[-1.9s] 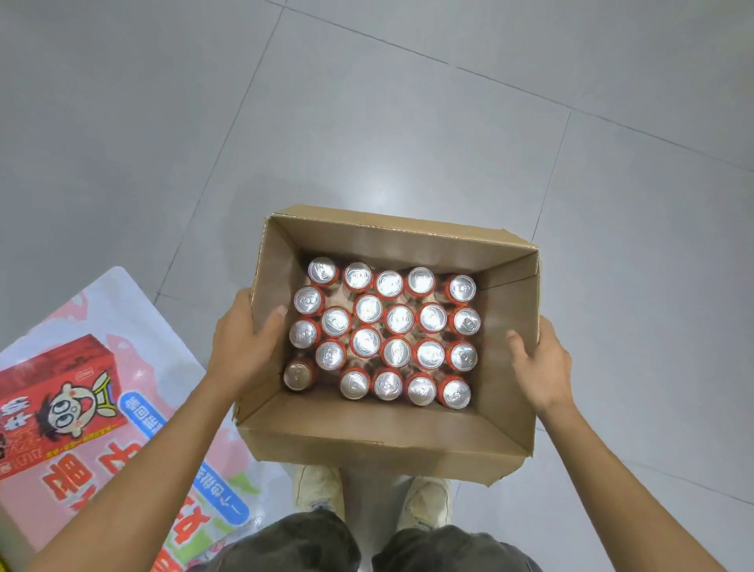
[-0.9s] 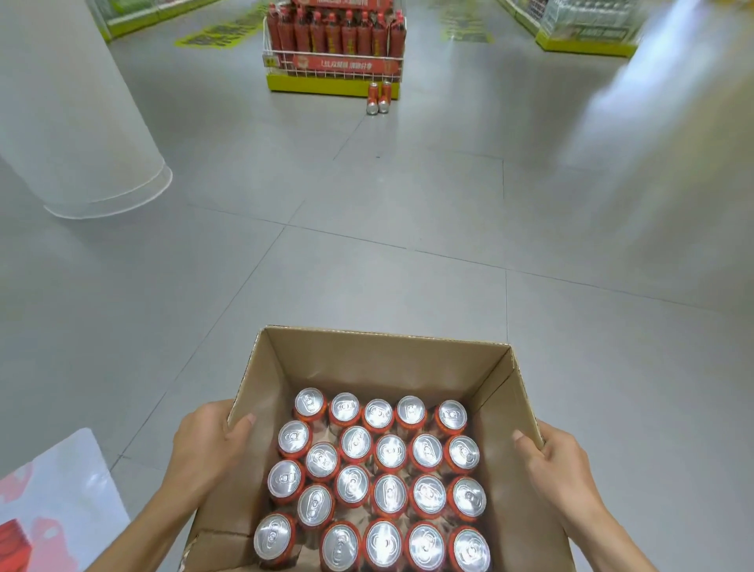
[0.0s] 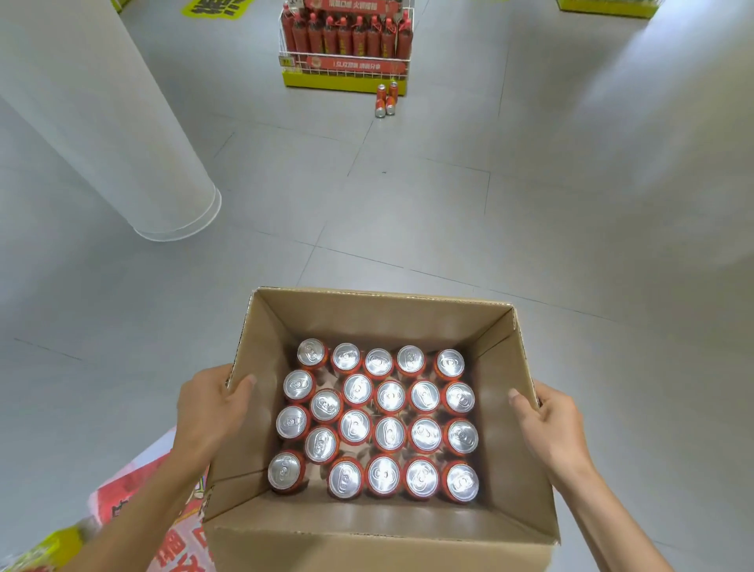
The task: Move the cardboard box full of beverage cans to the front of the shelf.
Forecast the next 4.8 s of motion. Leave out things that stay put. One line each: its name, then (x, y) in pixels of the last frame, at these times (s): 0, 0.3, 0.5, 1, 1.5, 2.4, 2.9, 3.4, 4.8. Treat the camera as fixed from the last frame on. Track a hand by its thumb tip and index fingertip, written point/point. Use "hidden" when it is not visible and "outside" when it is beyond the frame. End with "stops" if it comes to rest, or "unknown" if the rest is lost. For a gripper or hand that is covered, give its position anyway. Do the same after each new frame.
open cardboard box: (381, 422) (366, 421) (359, 402) (380, 220) (366, 75) outside outside outside (322, 63)
left hand: (244, 378)/(223, 400) (164, 347)/(136, 377) (158, 305)/(148, 333) (225, 167)/(207, 196) (246, 58)/(231, 47) outside outside outside (294, 56)/(289, 56)
right hand: (518, 394)/(513, 411) (567, 357)/(574, 387) (570, 328)/(584, 357) (527, 188)/(529, 202) (475, 53)/(481, 66) outside outside outside (356, 67)/(353, 66)

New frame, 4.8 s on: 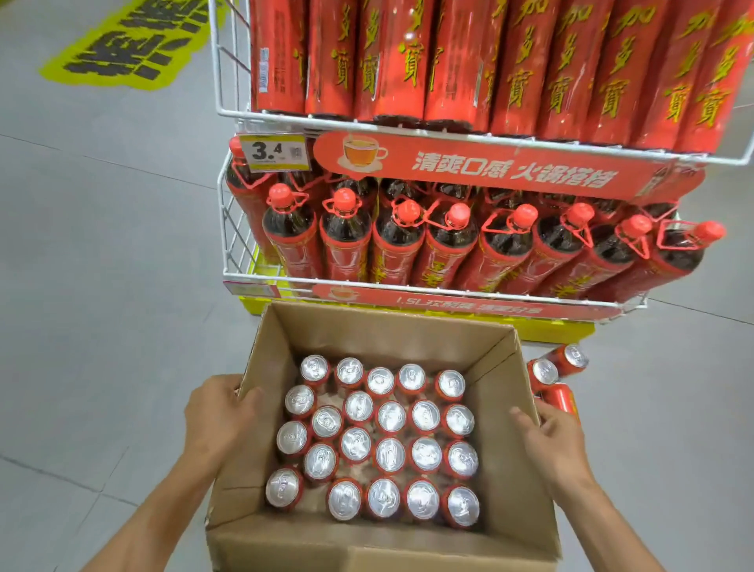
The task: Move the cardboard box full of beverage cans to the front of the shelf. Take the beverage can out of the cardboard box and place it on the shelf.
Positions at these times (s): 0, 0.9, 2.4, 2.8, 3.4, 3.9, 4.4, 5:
open cardboard box: (383, 439) (385, 405) stops
red beverage can: (349, 373) (349, 373) (351, 351) (361, 324) hidden hidden hidden hidden
red beverage can: (411, 379) (411, 379) (413, 352) (427, 329) hidden hidden hidden hidden
left hand: (261, 391)/(238, 408) (311, 349)/(297, 319) (360, 358)/(346, 345) (377, 333)/(363, 300) unknown
right hand: (512, 410)/(502, 410) (494, 355)/(511, 324) (405, 368)/(422, 352) (414, 342)/(435, 315) unknown

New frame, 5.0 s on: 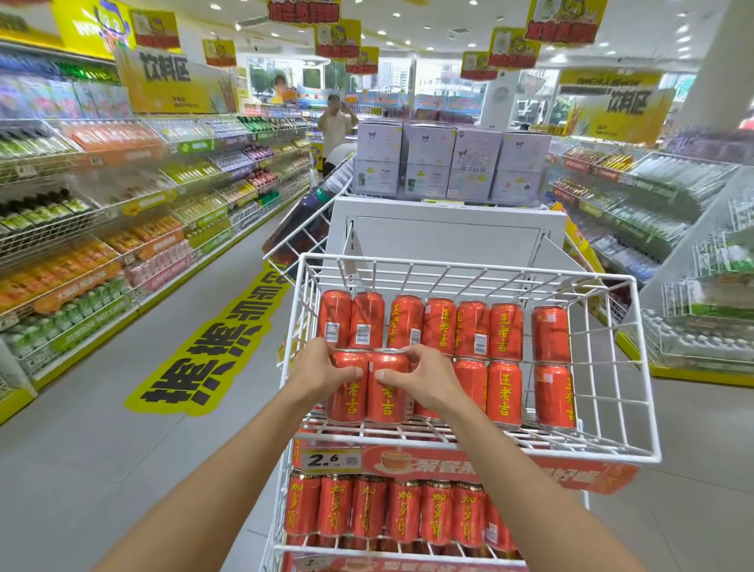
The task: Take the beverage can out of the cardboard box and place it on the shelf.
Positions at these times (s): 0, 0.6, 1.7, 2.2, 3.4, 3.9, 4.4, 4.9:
left hand: (364, 370)/(342, 363) (357, 366)/(342, 364) (368, 416)/(348, 397) outside/(348, 563) outside outside outside outside
right hand: (376, 373)/(395, 357) (372, 368)/(392, 360) (388, 415)/(403, 371) outside/(423, 527) outside outside outside outside

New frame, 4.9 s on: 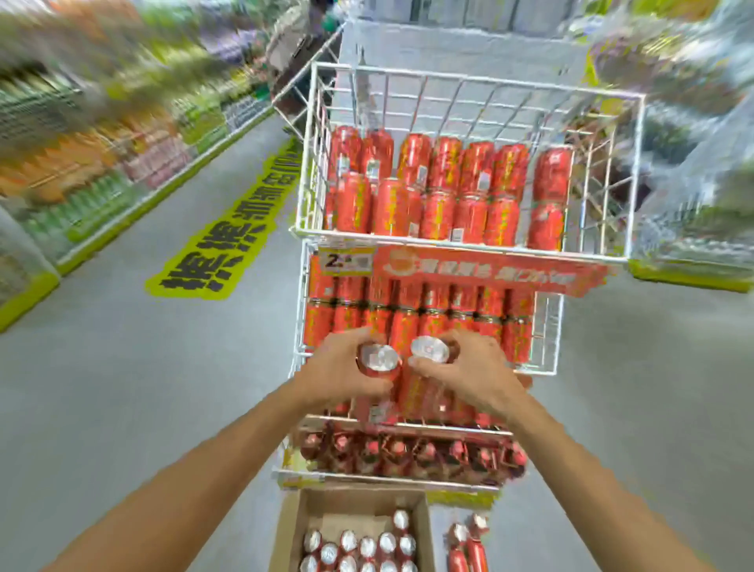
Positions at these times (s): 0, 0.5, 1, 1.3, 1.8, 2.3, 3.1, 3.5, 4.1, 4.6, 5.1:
red beverage can: (377, 383) (459, 186) (446, 189) (435, 197) (435, 203) (433, 207) (428, 213) stops
red beverage can: (424, 375) (519, 182) (495, 184) (478, 193) (470, 206) (465, 213) stops
left hand: (389, 386)/(384, 360) (478, 175)/(441, 170) (457, 189)/(427, 183) (445, 190)/(420, 182) (432, 193)/(429, 185) (435, 194)/(429, 184) (453, 232)/(436, 214) (413, 348)/(397, 331) (342, 526)/(334, 517) (353, 547)/(347, 529) (352, 546)/(350, 525)
right hand: (408, 363)/(430, 358) (491, 160)/(508, 189) (468, 170)/(479, 190) (456, 188)/(466, 189) (453, 194)/(466, 203) (448, 197)/(469, 213) (482, 221)/(497, 196) (434, 339)/(451, 307) (377, 532)/(387, 520) (388, 520)/(401, 517) (389, 524)/(402, 513)

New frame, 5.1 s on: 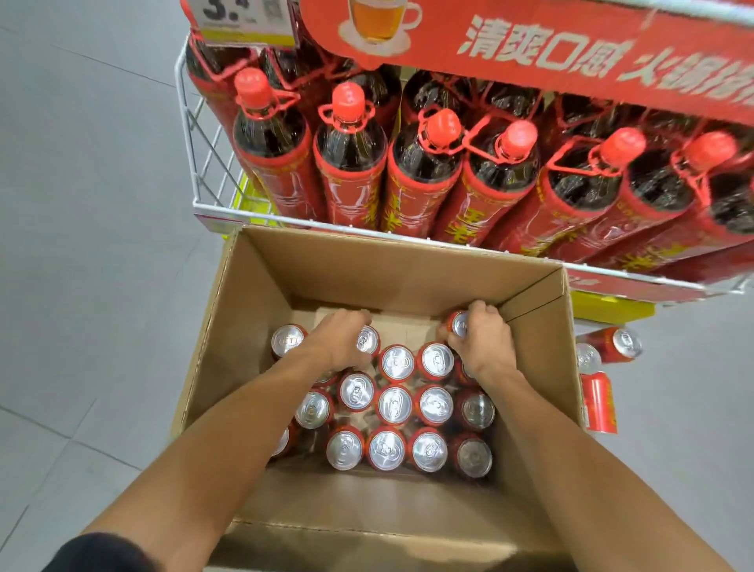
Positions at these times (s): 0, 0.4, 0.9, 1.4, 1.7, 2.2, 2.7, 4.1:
red beverage can: (459, 328) (557, 219) hidden hidden hidden hidden hidden hidden
left hand: (368, 357)/(365, 325) (394, 256)/(391, 212) unknown
right hand: (445, 330)/(472, 316) (529, 242)/(556, 185) unknown

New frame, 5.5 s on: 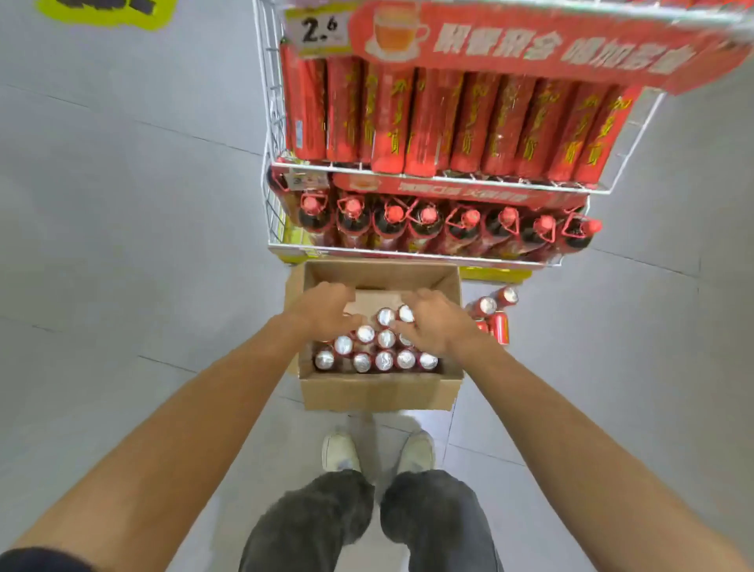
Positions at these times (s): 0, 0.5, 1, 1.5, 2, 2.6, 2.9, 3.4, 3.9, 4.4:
red beverage can: hidden (344, 327) (348, 324) (350, 315) (356, 307) (430, 52) hidden hidden hidden hidden
red beverage can: (385, 317) (385, 317) (383, 322) (382, 315) (378, 308) outside hidden hidden hidden hidden
left hand: (364, 319)/(347, 311) (358, 320)/(349, 305) (352, 330)/(346, 318) (355, 316)/(351, 307) (362, 310)/(356, 291) (447, 24)/outside unknown
right hand: (393, 319)/(404, 304) (383, 320)/(391, 311) (381, 326)/(393, 313) (379, 313)/(391, 307) (372, 307)/(378, 300) (543, 37)/outside unknown

